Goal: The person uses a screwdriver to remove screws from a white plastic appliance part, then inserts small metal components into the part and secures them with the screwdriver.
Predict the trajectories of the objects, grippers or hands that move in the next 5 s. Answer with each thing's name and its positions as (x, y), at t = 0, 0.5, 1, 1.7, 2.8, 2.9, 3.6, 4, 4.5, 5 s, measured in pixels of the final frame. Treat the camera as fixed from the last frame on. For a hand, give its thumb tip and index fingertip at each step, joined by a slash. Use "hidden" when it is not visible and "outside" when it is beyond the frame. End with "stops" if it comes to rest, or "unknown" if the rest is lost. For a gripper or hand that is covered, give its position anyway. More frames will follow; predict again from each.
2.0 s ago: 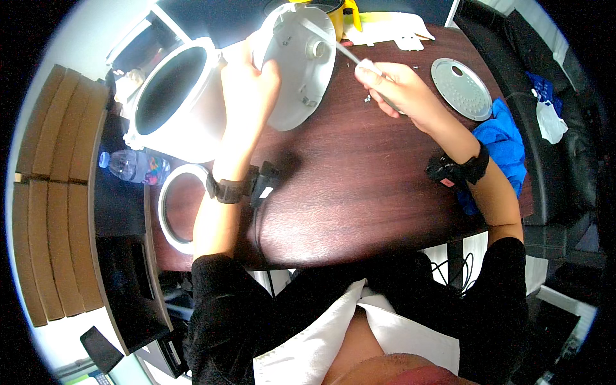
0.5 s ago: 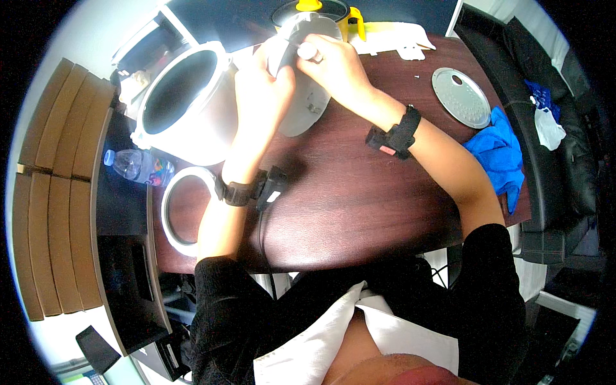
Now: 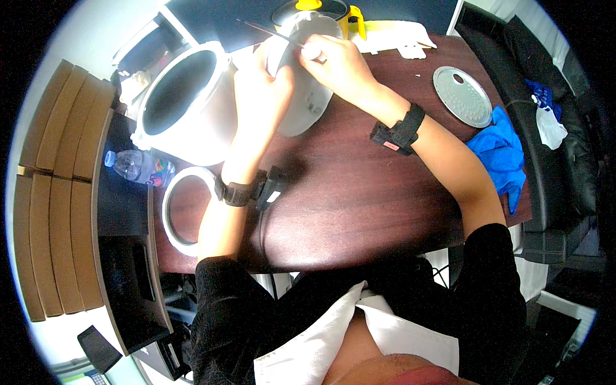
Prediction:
screwdriver with gray and white handle: (306, 49) (303, 59) (305, 56) (421, 96) (381, 107) (368, 105) (360, 91) (359, 89) (361, 92) (366, 91)
left hand: (282, 65)/(280, 43) (283, 62)/(278, 38) (281, 62)/(279, 40) (273, 67)/(272, 43) (279, 57)/(267, 39) (280, 58)/(270, 41) (277, 62)/(276, 37) (274, 69)/(273, 39) (279, 56)/(274, 35) (281, 58)/(289, 35)
right hand: (299, 59)/(306, 53) (302, 63)/(302, 48) (304, 65)/(303, 46) (418, 106)/(422, 106) (385, 102)/(371, 111) (373, 104)/(362, 113) (360, 97)/(356, 103) (358, 91)/(358, 97) (360, 92)/(364, 108) (364, 87)/(367, 110)

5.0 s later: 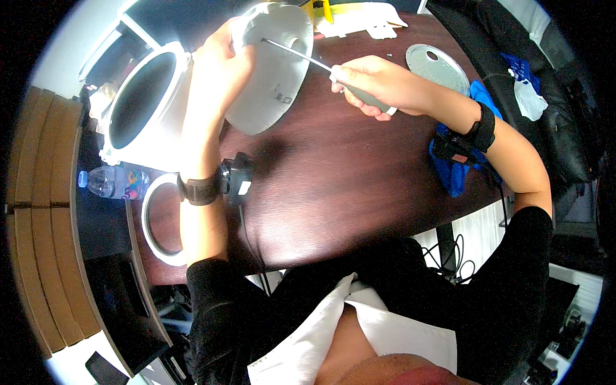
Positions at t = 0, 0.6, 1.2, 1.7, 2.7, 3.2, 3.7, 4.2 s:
screwdriver with gray and white handle: (335, 73) (338, 65) (324, 75) (339, 37) (329, 58) (321, 86) (330, 62) (324, 87)
right hand: (332, 69)/(338, 93) (334, 75)/(349, 70) (318, 76)/(325, 92) (338, 51)/(347, 29) (323, 64)/(341, 72) (306, 71)/(337, 104) (320, 61)/(358, 85) (309, 71)/(340, 105)

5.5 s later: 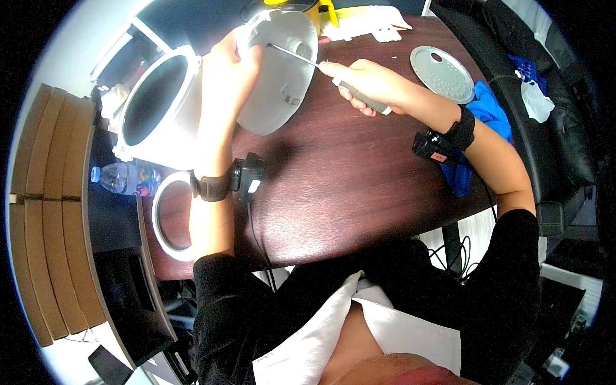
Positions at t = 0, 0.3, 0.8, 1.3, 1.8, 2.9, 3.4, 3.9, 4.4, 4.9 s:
screwdriver with gray and white handle: (336, 80) (332, 85) (344, 46) (334, 73) (335, 42) (338, 43) (337, 61) (337, 69) (335, 37) (347, 66)
right hand: (319, 67)/(355, 97) (312, 69)/(343, 104) (322, 49)/(341, 40) (311, 60)/(346, 86) (318, 52)/(353, 41) (319, 50)/(356, 48) (315, 59)/(355, 69) (309, 56)/(351, 79) (322, 42)/(353, 36) (316, 52)/(364, 75)

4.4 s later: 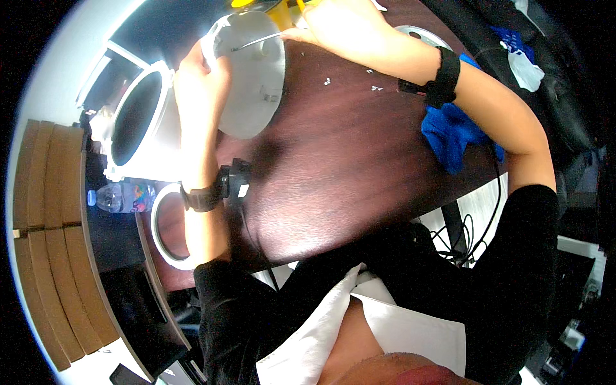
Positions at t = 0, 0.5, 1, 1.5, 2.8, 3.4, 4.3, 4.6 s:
screwdriver with gray and white handle: (300, 29) (315, 56) (304, 68) (298, 32) (304, 78) (299, 80) (298, 29) (309, 76)
right hand: (287, 36)/(319, 25) (281, 47)/(334, 63) (274, 57)/(315, 76) (284, 42)/(318, 31) (277, 63)/(316, 87) (275, 64)/(311, 91) (288, 44)/(325, 34) (282, 62)/(325, 83)

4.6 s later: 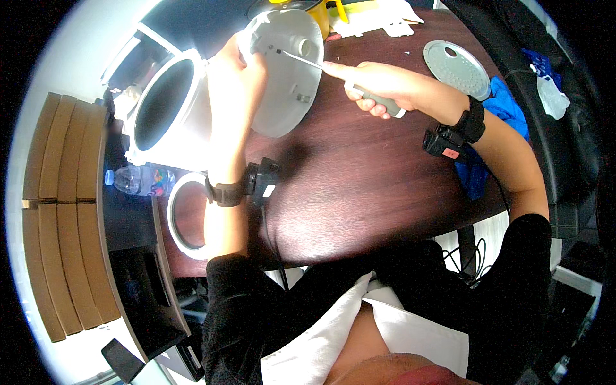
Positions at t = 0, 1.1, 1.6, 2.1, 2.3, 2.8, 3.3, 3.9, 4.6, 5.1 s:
screwdriver with gray and white handle: (348, 84) (349, 34) (349, 84) (346, 84) (344, 84) (367, 33) (299, 43) (291, 47) (291, 48) (422, 78)
right hand: (323, 65)/(364, 93) (330, 39)/(370, 44) (323, 65)/(365, 93) (321, 67)/(361, 95) (320, 68)/(359, 95) (335, 47)/(369, 44) (274, 52)/(280, 48) (273, 49)/(281, 41) (278, 55)/(286, 46) (404, 84)/(416, 93)

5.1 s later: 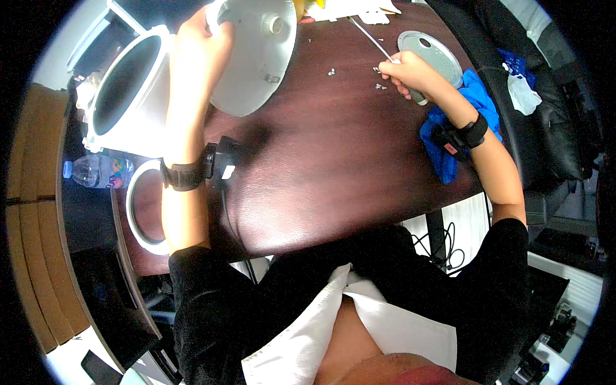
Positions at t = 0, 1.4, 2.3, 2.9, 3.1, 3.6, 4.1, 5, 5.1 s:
white plastic rice cooker lid: (252, 53) (257, 64) (222, 74) (201, 55) (190, 58) (194, 61) (206, 50) (218, 60) (220, 63)
screwdriver with gray and white handle: (395, 63) (343, 144) stops
left hand: (223, 25)/(223, 15) (222, 46)/(240, 27) (176, 27)/(183, 39) (152, 16)/(153, 26) (130, 19)/(139, 24) (115, 23)/(125, 19) (121, 25)/(131, 25) (181, 13)/(192, 23) (188, 11)/(200, 22)
right hand: (375, 68)/(386, 78) (316, 27)/(312, 24) (224, 69)/(236, 81) (227, 41)/(249, 50) outside/(253, 25) outside/(260, 13) outside/(255, 5) (246, 33)/(260, 56) (246, 37)/(259, 60)

